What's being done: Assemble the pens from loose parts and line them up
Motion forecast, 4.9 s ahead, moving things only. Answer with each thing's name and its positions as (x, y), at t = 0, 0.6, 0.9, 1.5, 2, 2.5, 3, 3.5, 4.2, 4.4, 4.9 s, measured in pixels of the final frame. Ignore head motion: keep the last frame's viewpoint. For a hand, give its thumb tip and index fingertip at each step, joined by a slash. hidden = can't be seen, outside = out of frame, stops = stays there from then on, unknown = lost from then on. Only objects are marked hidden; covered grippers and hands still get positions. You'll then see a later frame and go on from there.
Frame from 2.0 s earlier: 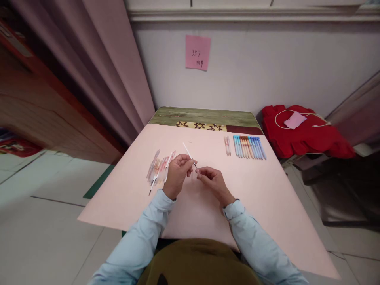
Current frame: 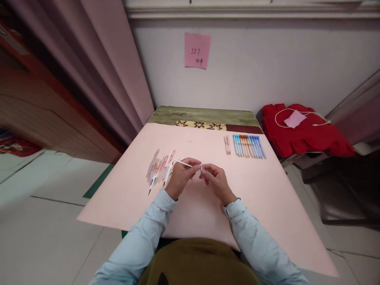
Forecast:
white pen refill: (186, 165) (176, 157) (181, 155) (177, 154) (168, 159) (210, 165) (217, 163) (220, 162) (215, 165) (210, 168) (195, 163)
translucent pink pen grip section: hidden (192, 174) (192, 174) (192, 174) (192, 174) (196, 174) (200, 173) (203, 173) (205, 174) (205, 174) (200, 174)
left hand: (201, 165)/(201, 166) (188, 157)/(187, 157) (193, 157)/(191, 156) (178, 158)/(175, 156) (174, 165)/(170, 165) (200, 172)/(198, 176) (193, 175)/(193, 174) (201, 178)/(202, 177) (203, 178)/(204, 178) (204, 178)/(205, 178) (201, 172)/(199, 173)
right hand: (203, 171)/(199, 170) (212, 163)/(214, 164) (208, 165)/(210, 164) (215, 161)/(210, 169) (209, 166)/(208, 166) (208, 166)/(208, 173) (221, 160)/(217, 164) (224, 159)/(225, 168) (218, 161)/(222, 171) (211, 163)/(214, 171) (213, 164)/(210, 168)

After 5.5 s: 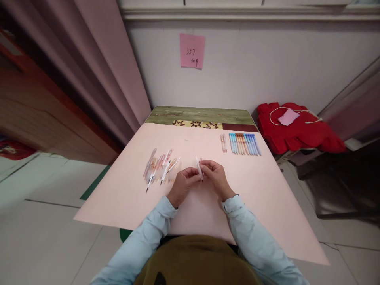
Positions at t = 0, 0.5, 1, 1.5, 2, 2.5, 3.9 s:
white pen refill: (199, 167) (189, 161) (200, 154) (198, 159) (193, 162) hidden hidden
translucent pink pen grip section: (201, 175) (196, 169) (207, 160) (205, 162) (201, 163) (201, 163) (203, 161)
pink patterned pen barrel: hidden (192, 160) (189, 161) (181, 160) (179, 160) (192, 151) (193, 149)
left hand: (202, 176)/(202, 175) (195, 168)/(196, 168) (188, 166)/(183, 164) (178, 162)/(176, 160) (179, 157)/(180, 158) (191, 148)/(192, 146) (195, 151)/(197, 150)
right hand: (202, 165)/(200, 164) (195, 172)/(196, 168) (207, 162)/(205, 159) (210, 163)/(206, 162) (207, 165)/(204, 165) (200, 166)/(204, 164) (205, 161)/(202, 168)

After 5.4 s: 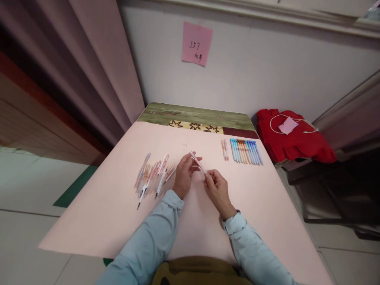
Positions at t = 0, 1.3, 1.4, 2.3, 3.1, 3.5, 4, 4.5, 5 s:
pink patterned pen barrel: (195, 159) (192, 162) (192, 162) (196, 161) (203, 165) (201, 164) (195, 161) stops
left hand: (195, 159)/(196, 154) (195, 159)/(188, 154) (195, 159)/(188, 154) (195, 159)/(197, 155) (203, 167)/(202, 163) (201, 166)/(200, 161) (198, 161)/(193, 155) (197, 161)/(191, 155) (196, 160)/(189, 154)

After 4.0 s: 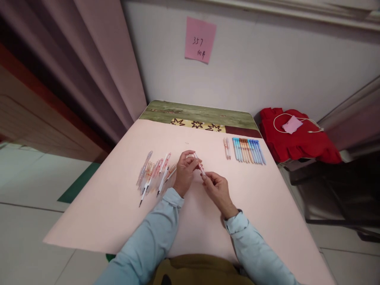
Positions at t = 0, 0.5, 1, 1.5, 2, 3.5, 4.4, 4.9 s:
translucent pink pen grip section: (202, 173) (202, 172) (202, 172) (204, 169) (201, 173) (198, 171) (202, 172) (212, 165)
pink patterned pen barrel: (197, 160) (196, 160) (196, 161) (200, 156) (194, 155) (194, 155) (202, 157) (222, 144)
left hand: (200, 160)/(195, 154) (199, 159)/(192, 153) (198, 159)/(191, 152) (204, 162)/(202, 158) (197, 156)/(197, 155) (197, 156)/(195, 155) (204, 163)/(201, 160) (205, 165)/(205, 166)
right hand: (203, 177)/(200, 177) (205, 176)/(204, 179) (204, 176)/(203, 176) (205, 173)/(204, 173) (213, 168)/(206, 174) (200, 179)/(199, 171) (204, 176)/(205, 177) (226, 152)/(226, 152)

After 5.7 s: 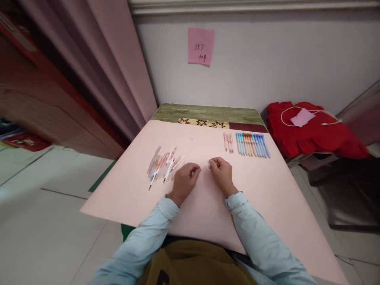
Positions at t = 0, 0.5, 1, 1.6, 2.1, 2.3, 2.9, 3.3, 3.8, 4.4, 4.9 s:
white pen refill: (178, 163) (178, 163) (177, 165) (211, 160) (220, 157) (220, 156) (227, 153) (224, 155) (214, 159) (208, 158) (204, 157)
translucent pale pen grip section: hidden hidden hidden hidden hidden hidden (214, 161) (213, 162) (210, 162) (206, 160) (205, 160)
left hand: (200, 171)/(201, 170) (167, 167)/(166, 169) (167, 174)/(167, 176) (195, 174)/(192, 173) (184, 166)/(182, 164) (184, 164)/(183, 164) (213, 164)/(211, 163) (212, 164)/(212, 164) (211, 165)/(211, 164) (206, 160)/(205, 160) (200, 158)/(199, 157)
right hand: (211, 161)/(210, 164) (211, 162)/(209, 165) (211, 163)/(208, 166) (209, 160)/(207, 164) (217, 157)/(216, 157) (218, 156)/(216, 158) (229, 153)/(226, 158) (223, 155)/(221, 160) (216, 157)/(210, 158) (214, 159)/(212, 154) (205, 163)/(208, 162)

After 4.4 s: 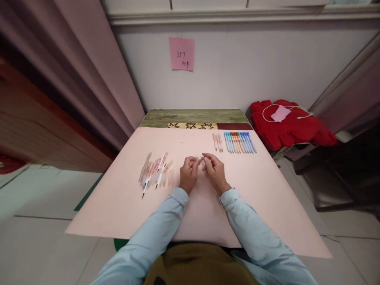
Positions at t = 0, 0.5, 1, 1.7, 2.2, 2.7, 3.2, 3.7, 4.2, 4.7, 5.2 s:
white pen refill: (199, 159) (195, 159) (197, 153) (195, 153) (193, 153) hidden hidden hidden hidden hidden hidden
pale patterned pen barrel: hidden hidden hidden (182, 144) (183, 145) (191, 146) stops
left hand: (198, 162)/(197, 162) (192, 160)/(190, 160) (170, 163)/(170, 164) (180, 141)/(184, 146) (181, 140)/(185, 145) (194, 145)/(192, 146) (196, 146)/(197, 148) stops
right hand: (205, 159)/(203, 155) (197, 165)/(200, 164) (200, 162)/(202, 161) (202, 160)/(200, 161) (202, 160)/(200, 162) (202, 158)/(206, 157) (206, 155)/(203, 162) (201, 158)/(203, 158) (205, 156)/(202, 162) stops

